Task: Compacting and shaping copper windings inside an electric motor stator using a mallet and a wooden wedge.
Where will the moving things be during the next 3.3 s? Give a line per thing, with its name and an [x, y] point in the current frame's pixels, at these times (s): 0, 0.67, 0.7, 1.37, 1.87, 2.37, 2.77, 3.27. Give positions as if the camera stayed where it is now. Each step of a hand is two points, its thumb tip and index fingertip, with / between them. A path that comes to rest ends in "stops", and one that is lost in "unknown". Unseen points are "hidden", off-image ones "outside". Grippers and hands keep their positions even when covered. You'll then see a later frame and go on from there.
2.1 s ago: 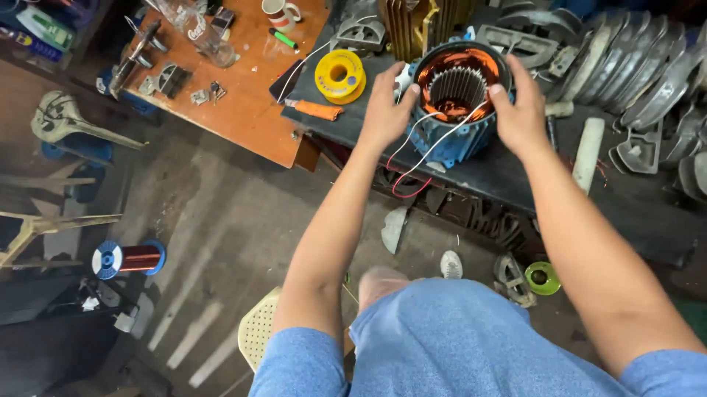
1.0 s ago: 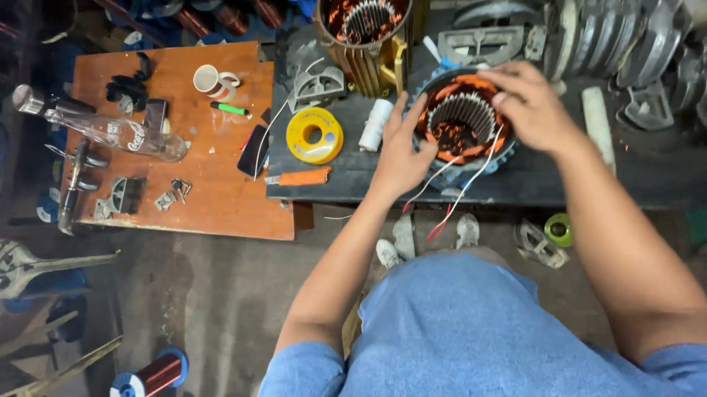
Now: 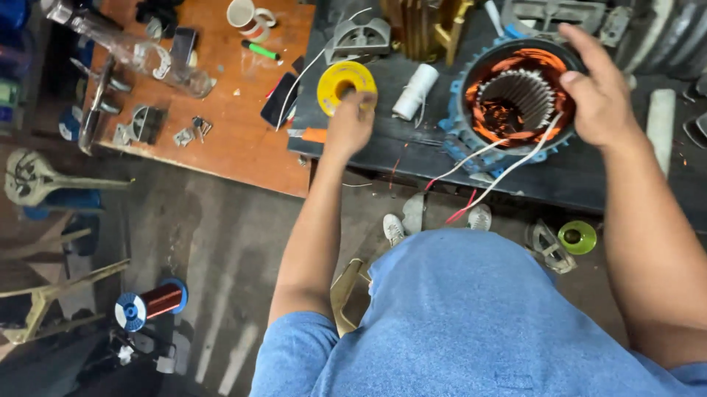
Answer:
blue motor stator: [513, 108] [535, 98] [531, 98] [535, 95] [522, 105] [506, 109] [502, 111] [519, 105]
left hand: [367, 110]/[375, 96] [390, 133]/[380, 110] [389, 133]/[379, 110] [389, 136]/[378, 111] [394, 136]/[381, 111] [393, 136]/[382, 111] [394, 136]/[383, 112] [381, 125]/[380, 108]

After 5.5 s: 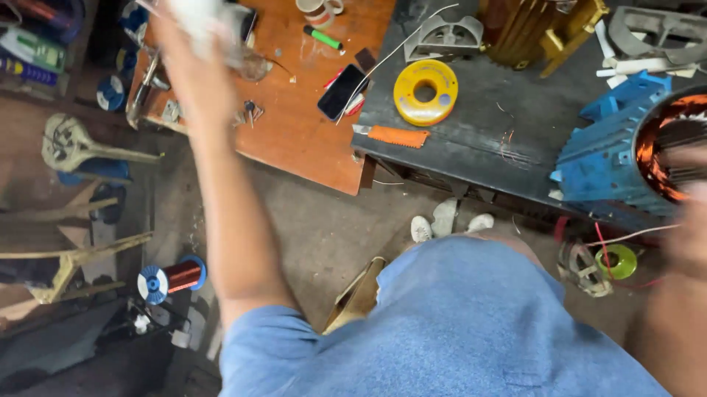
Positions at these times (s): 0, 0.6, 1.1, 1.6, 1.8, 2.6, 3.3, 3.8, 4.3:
blue motor stator: [641, 149] [626, 159] stops
gold motor stator: [536, 31] [536, 31] [536, 31] [536, 31] [536, 31] [536, 31] outside [553, 11] [511, 98]
white thread spool: [201, 20] [272, 92] [289, 99] [288, 106] stops
yellow wire spool: [425, 93] [425, 93] [425, 93] [425, 93] [425, 93] outside stops
orange utility knife: [392, 136] [392, 136] [392, 136] [392, 136] [392, 136] [392, 136] [409, 135] [400, 106] [404, 82]
gray metal winding forms: [444, 39] [444, 39] [444, 39] [432, 8] outside [409, 23] stops
loose white wire: [392, 55] [392, 55] [392, 55] outside outside [387, 10] hidden hidden hidden
left hand: [211, 33]/outside [283, 103]/[262, 90] [294, 109]/[283, 94] [416, 52]/[403, 17] [415, 29]/[405, 4] [378, 66]/[370, 48] [403, 145]/[413, 118] [393, 120]/[389, 104] [389, 78]/[395, 77]
right hand: [662, 154]/[660, 139] [490, 141]/[508, 115] [439, 72]/[471, 44] [418, 46]/[449, 5] [424, 57]/[451, 8] outside [574, 38]/[601, 13] [528, 72]/[547, 58] [490, 158]/[511, 140]

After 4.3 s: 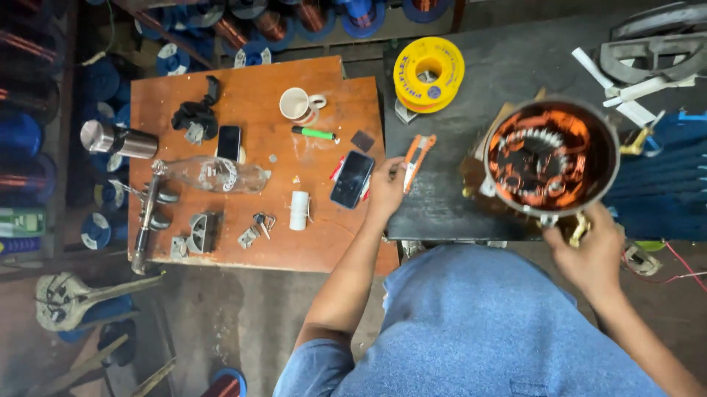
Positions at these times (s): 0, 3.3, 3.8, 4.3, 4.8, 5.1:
gold motor stator: [547, 160] [540, 173] stops
orange utility knife: [416, 161] [425, 146] stops
long pale wedge stick: hidden outside [649, 92] [627, 115] [673, 116] [679, 123]
left hand: [403, 164]/[406, 159] [508, 129]/[529, 116] [508, 126]/[531, 116] [511, 125]/[530, 116] [512, 124]/[529, 121] [509, 127]/[526, 124]
right hand: [554, 226]/[567, 203] outside [607, 100]/[625, 83] [573, 125]/[604, 126] [632, 117]/[658, 106] [639, 122]/[651, 126]

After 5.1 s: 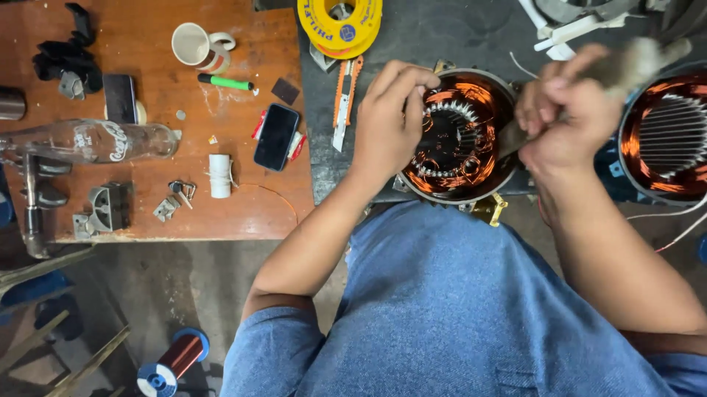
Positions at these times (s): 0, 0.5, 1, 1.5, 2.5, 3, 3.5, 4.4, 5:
gold motor stator: [455, 138] [460, 137] [467, 136] [453, 137] [448, 138] [440, 142] [441, 140] [466, 141] [460, 139]
long pale wedge stick: [591, 88] [579, 151] [560, 155] [587, 155] [527, 166] [484, 154] [469, 136] [551, 89] [546, 76]
left hand: [418, 87]/[435, 85] [414, 91]/[437, 84] [448, 103]/[458, 97] [487, 186]/[483, 160] [477, 176]/[482, 159] [447, 173]/[466, 151] [471, 177]/[478, 136] [442, 133]/[448, 99] [454, 138]/[472, 131]
right hand: [553, 85]/[564, 90] [528, 138]/[557, 159] [507, 180]/[529, 155] [532, 174]/[549, 168] [489, 159]/[504, 169] [454, 150]/[471, 147] [437, 132]/[461, 129] [504, 96]/[521, 107] [509, 85]/[504, 93]

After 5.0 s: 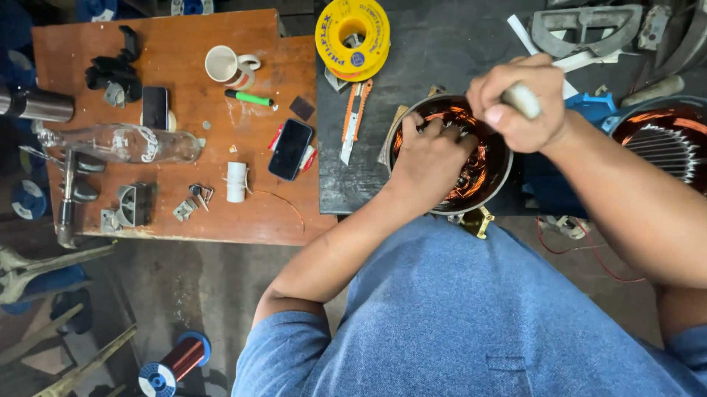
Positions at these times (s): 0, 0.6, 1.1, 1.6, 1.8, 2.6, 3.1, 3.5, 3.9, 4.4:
long pale wedge stick: [519, 101] [520, 109] [513, 83] [485, 101] [480, 141] [497, 133] [505, 89] [471, 139] [501, 110] [492, 109]
left hand: [448, 156]/[464, 150] [450, 153]/[456, 109] [434, 145]/[457, 111] [453, 150]/[439, 113] [442, 144]/[435, 134] [449, 150]/[457, 135] [446, 144]/[453, 110] [435, 141]/[430, 136] [439, 135]/[436, 119] [402, 133]/[398, 104]
right hand: [486, 108]/[486, 116] [485, 121]/[493, 128] [489, 111]/[498, 104] [460, 126]/[468, 122] [456, 162]/[462, 156] [459, 145]/[479, 139] [473, 116]/[487, 113] [452, 152]/[463, 141] [468, 126]/[473, 129] [466, 133]/[472, 134]

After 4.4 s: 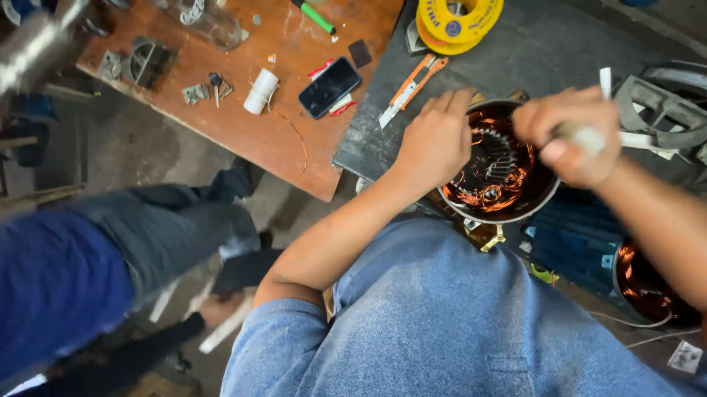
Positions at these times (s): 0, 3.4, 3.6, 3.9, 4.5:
gold motor stator: [495, 163] [475, 176] [477, 176] [494, 162] [497, 158]
long pale wedge stick: [579, 137] hidden hidden [572, 225] [582, 180]
left hand: [461, 122]/[473, 92] [413, 180]/[408, 144] [415, 192]/[419, 156] [428, 177]/[430, 148] [438, 149]/[445, 110]

